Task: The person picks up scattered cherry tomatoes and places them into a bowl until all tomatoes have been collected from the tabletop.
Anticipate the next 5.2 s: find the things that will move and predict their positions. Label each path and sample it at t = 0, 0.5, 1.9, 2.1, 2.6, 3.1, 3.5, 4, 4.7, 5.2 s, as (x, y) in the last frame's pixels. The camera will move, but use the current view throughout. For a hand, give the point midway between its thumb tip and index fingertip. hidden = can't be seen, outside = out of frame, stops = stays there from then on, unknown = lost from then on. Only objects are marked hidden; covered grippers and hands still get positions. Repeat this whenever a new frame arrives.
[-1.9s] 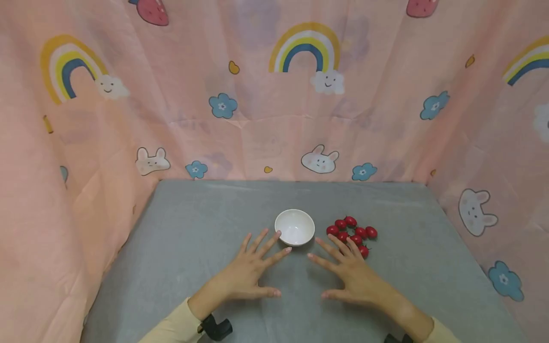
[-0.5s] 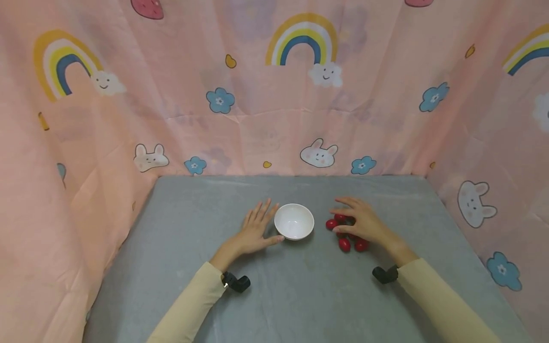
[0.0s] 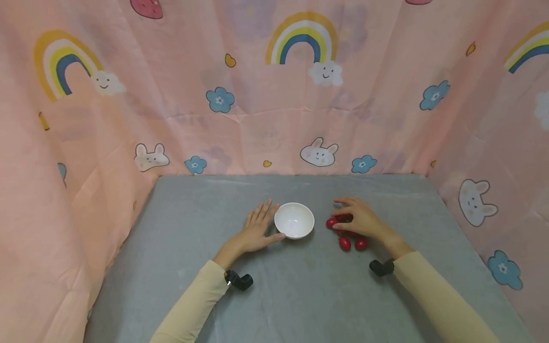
red cherry tomato: (331, 223) (331, 222) (311, 210) (306, 213) (299, 222) (298, 226) stops
right hand: (339, 220) (338, 221) (319, 212) (313, 214) (306, 222) (305, 224) (306, 220) (323, 208) (346, 212) (347, 214)

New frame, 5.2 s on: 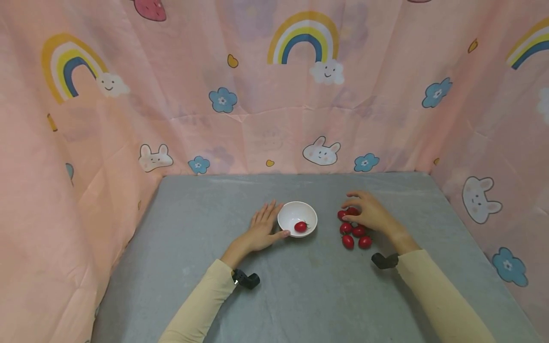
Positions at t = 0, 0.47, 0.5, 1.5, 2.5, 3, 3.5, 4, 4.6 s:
red cherry tomato: (342, 215) (343, 215) (343, 215) (344, 213) (325, 204) (312, 205) (304, 209) (300, 211) (300, 215)
right hand: (350, 212) (349, 214) (349, 214) (349, 213) (332, 206) (318, 206) (310, 209) (305, 212) (306, 214)

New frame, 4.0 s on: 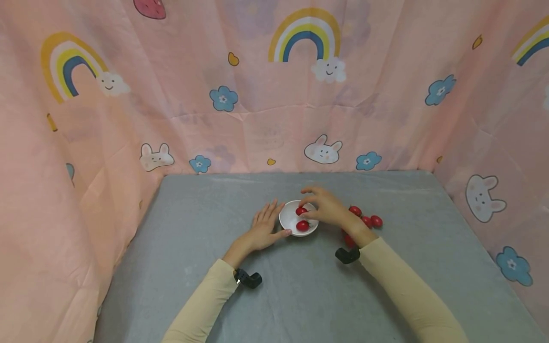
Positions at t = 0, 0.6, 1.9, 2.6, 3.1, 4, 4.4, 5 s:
red cherry tomato: (355, 212) (355, 212) (355, 212) (355, 212) (355, 211) (355, 209) (355, 209) (346, 203)
right hand: (307, 211) (307, 213) (340, 205) (358, 209) (361, 210) (362, 210) (362, 209) (353, 205)

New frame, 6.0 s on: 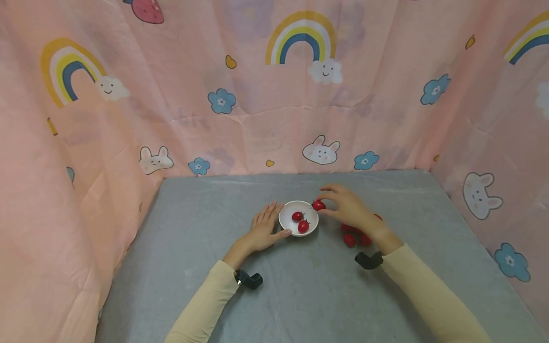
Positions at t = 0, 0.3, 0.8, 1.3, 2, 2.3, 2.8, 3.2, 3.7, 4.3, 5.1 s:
red cherry tomato: (318, 205) (313, 207) (307, 211) (308, 214) (305, 219) stops
right hand: (326, 207) (320, 209) (314, 212) (314, 214) (318, 212) (325, 209) (342, 212) (351, 219) (353, 223) (353, 225) (349, 220)

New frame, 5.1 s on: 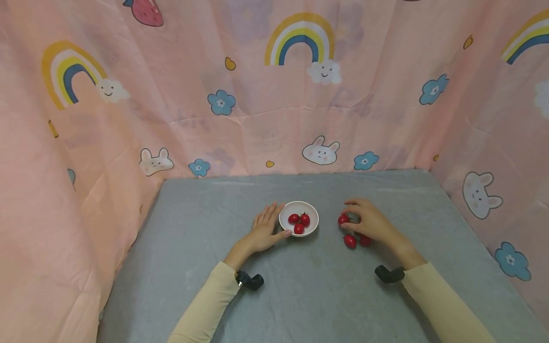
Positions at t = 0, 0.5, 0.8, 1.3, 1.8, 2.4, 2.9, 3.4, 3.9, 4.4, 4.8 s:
red cherry tomato: (344, 220) (337, 214) (330, 210) (312, 215) (308, 218) (306, 228) stops
right hand: (349, 220) (343, 214) (335, 212) (317, 216) (312, 219) (313, 220) (318, 218) (332, 214) (345, 226) (352, 235) (353, 239)

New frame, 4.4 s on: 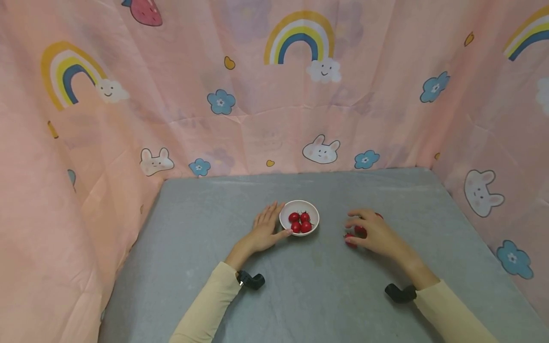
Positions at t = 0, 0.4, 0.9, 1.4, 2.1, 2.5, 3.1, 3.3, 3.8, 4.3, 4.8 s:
red cherry tomato: (350, 239) (350, 239) (351, 239) (345, 230) (315, 210) (304, 206) (298, 209) stops
right hand: (352, 234) (354, 238) (355, 239) (348, 230) (320, 212) (309, 207) (305, 205) (306, 205) (309, 204) (325, 204) (350, 214)

